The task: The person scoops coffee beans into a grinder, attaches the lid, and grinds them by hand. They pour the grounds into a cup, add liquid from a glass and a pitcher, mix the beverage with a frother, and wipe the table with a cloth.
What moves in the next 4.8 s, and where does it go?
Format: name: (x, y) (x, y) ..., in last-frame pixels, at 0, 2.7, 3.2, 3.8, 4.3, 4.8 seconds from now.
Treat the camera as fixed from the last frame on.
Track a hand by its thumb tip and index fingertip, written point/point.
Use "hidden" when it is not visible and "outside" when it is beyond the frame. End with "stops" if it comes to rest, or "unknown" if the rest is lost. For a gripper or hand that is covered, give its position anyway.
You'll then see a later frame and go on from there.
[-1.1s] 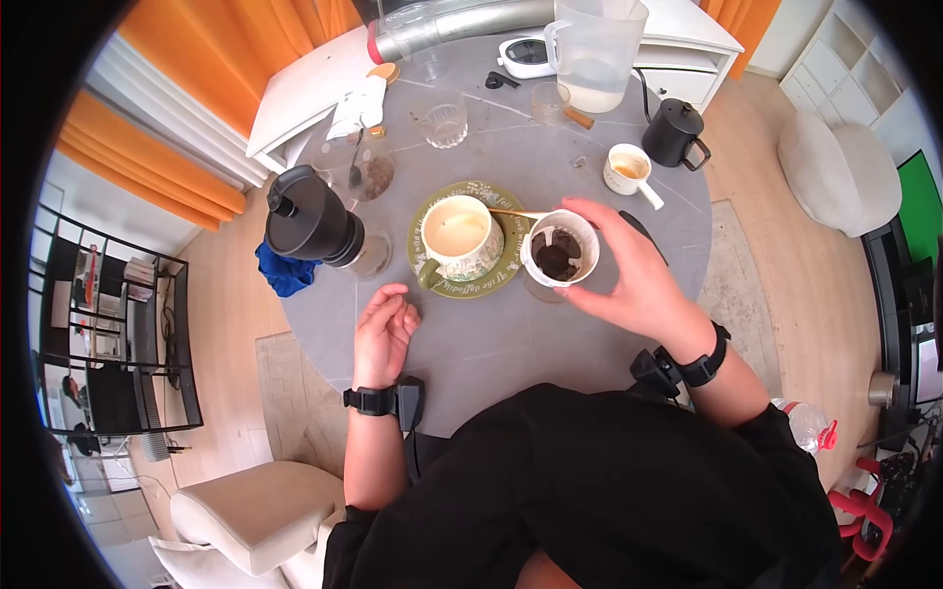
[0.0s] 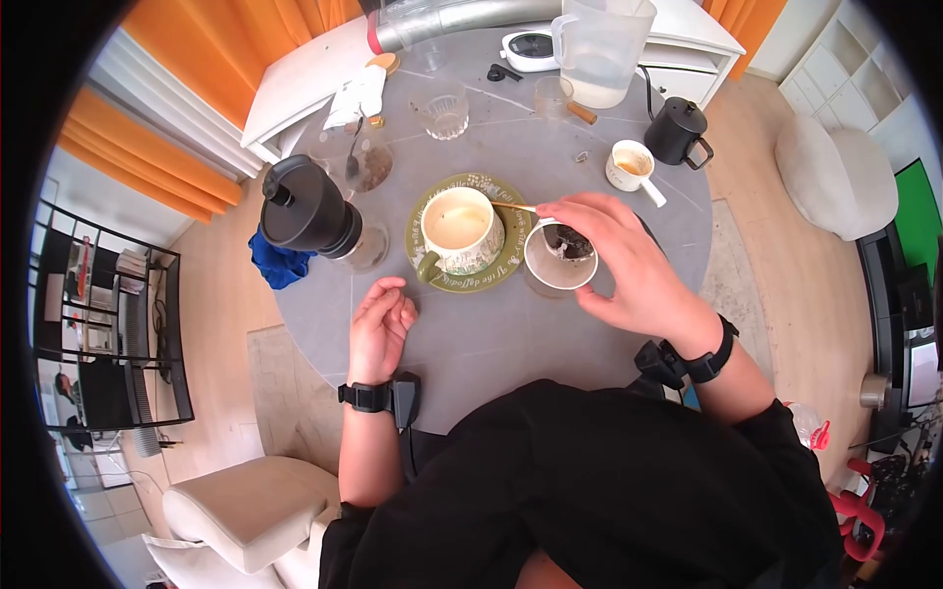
white paper cup with coffee filter: (560, 253) (559, 251) (571, 242) (573, 234) (639, 142) (641, 144)
right hand: (590, 278)/(551, 215) (584, 281)/(559, 214) (582, 280)/(583, 202) (580, 276)/(588, 198) (628, 158)/(658, 117) (572, 303)/(588, 218)

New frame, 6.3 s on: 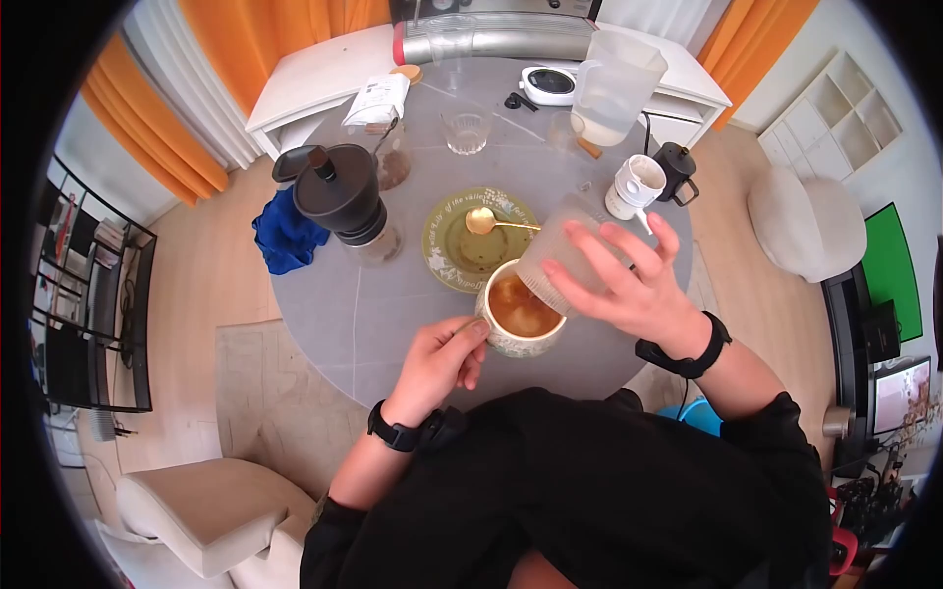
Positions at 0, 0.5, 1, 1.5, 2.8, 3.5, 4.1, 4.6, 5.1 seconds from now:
floral mug with green handle: (523, 309) (521, 296) (526, 308) (508, 313) (493, 317) (504, 295) (494, 239) (515, 225) (510, 219)
frosted glass tumbler: (566, 259) (599, 279) (581, 280) (576, 286) stops
black handheld milk frother: (641, 251) (641, 251) (641, 251) (639, 254) (656, 246) (656, 202) (665, 62) (681, 73) (665, 74)
left hand: (477, 324)/(482, 355) (473, 321)/(477, 354) (479, 320)/(481, 354) (464, 331)/(468, 368) (448, 331)/(450, 366) (452, 314)/(459, 350) (446, 259)/(455, 297) (481, 238)/(491, 270) (475, 238)/(482, 267)
right hand: (583, 265)/(550, 264) (587, 306)/(615, 244) (578, 311)/(594, 254) (625, 278)/(633, 242) (650, 265)/(656, 235) (579, 280)/(581, 179) (569, 152)/(571, 62) (587, 147)/(594, 69) (580, 142)/(594, 62)

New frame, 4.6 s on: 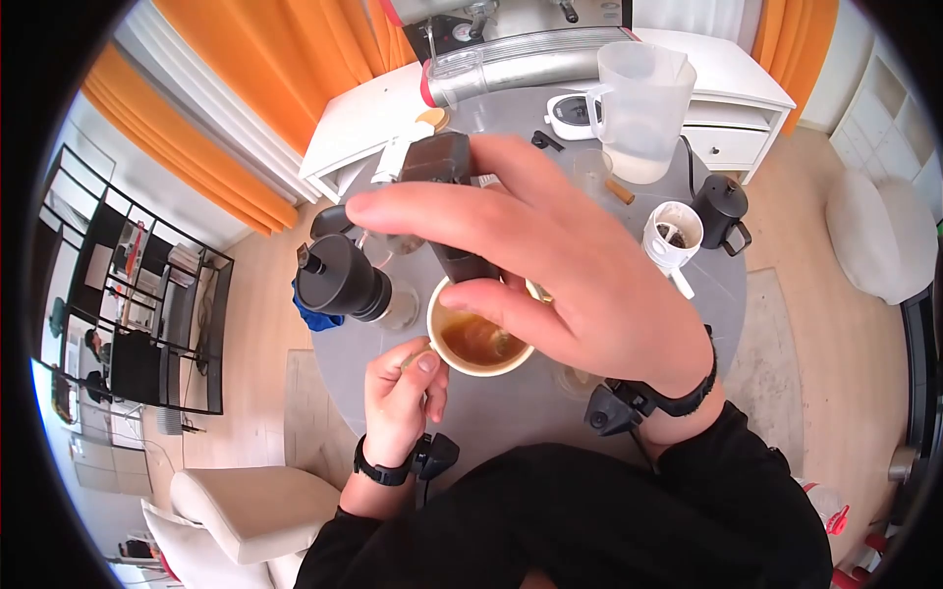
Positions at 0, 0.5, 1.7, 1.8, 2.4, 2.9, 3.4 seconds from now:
floral mug with green handle: (482, 324) (476, 317) (490, 286) stops
black handheld milk frother: (449, 206) (445, 205) (442, 172) (437, 174) (432, 180) (393, 200) (413, 192)
left hand: (428, 351)/(443, 380) (422, 351)/(434, 377) (444, 317)/(447, 338) stops
right hand: (465, 286)/(368, 226) (463, 275)/(369, 211) (469, 233)/(418, 151) (468, 234)/(414, 151) (463, 230)/(403, 154) (454, 238)/(381, 158) (466, 241)/(386, 155)

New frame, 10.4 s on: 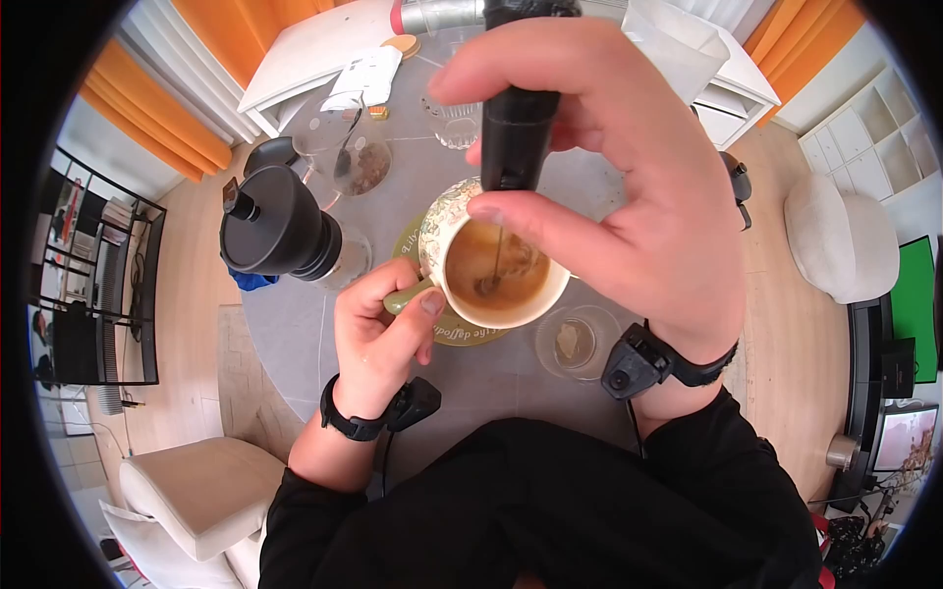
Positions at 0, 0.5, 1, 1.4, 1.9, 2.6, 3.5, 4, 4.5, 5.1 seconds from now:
white paper cup with coffee filter: hidden hidden hidden hidden hidden (706, 216) (706, 216) (706, 216) (651, 330) (631, 353)
floral mug with green handle: (497, 256) (496, 257) (502, 255) (531, 311) (547, 403) (511, 374) (565, 328) (572, 342) (554, 338) (585, 322)
black handheld milk frother: hidden (510, 108) (541, 95) (637, 108) (824, 331) (719, 285) (662, 304) stops
left hand: (434, 293)/(417, 321) (433, 293)/(423, 318) (428, 276)/(434, 306) (443, 323)/(423, 377) (444, 422)/(419, 474) (421, 405)/(412, 460) (494, 403)/(496, 427) (491, 421)/(496, 438) (470, 429)/(483, 435) (532, 427)/(523, 434)

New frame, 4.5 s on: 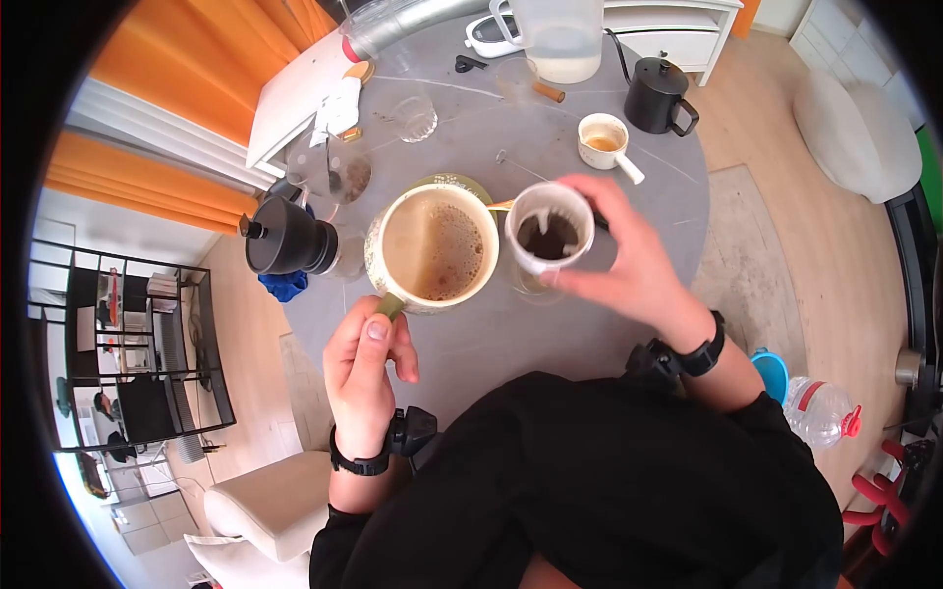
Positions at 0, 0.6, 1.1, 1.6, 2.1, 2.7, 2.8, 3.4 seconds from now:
white paper cup with coffee filter: (550, 227) (537, 253) (543, 254) (538, 254) (533, 254) (528, 255) (526, 256) (521, 259)
floral mug with green handle: (433, 246) (448, 227) (469, 226) (519, 242) (444, 216) (409, 242) (411, 243) (420, 233)
left hand: (371, 314)/(405, 331) (420, 311)/(425, 323) (474, 329)/(448, 320) (480, 337)/(467, 313) (400, 295)/(420, 293) (369, 281)/(390, 300) (373, 278)/(395, 298) (393, 273)/(409, 279)
right hand: (552, 276)/(561, 188) (530, 303)/(537, 206) (530, 298)/(537, 207) (530, 297)/(536, 211) (524, 302)/(533, 211) (521, 301)/(529, 213) (518, 301)/(528, 214) (516, 305)/(520, 214)

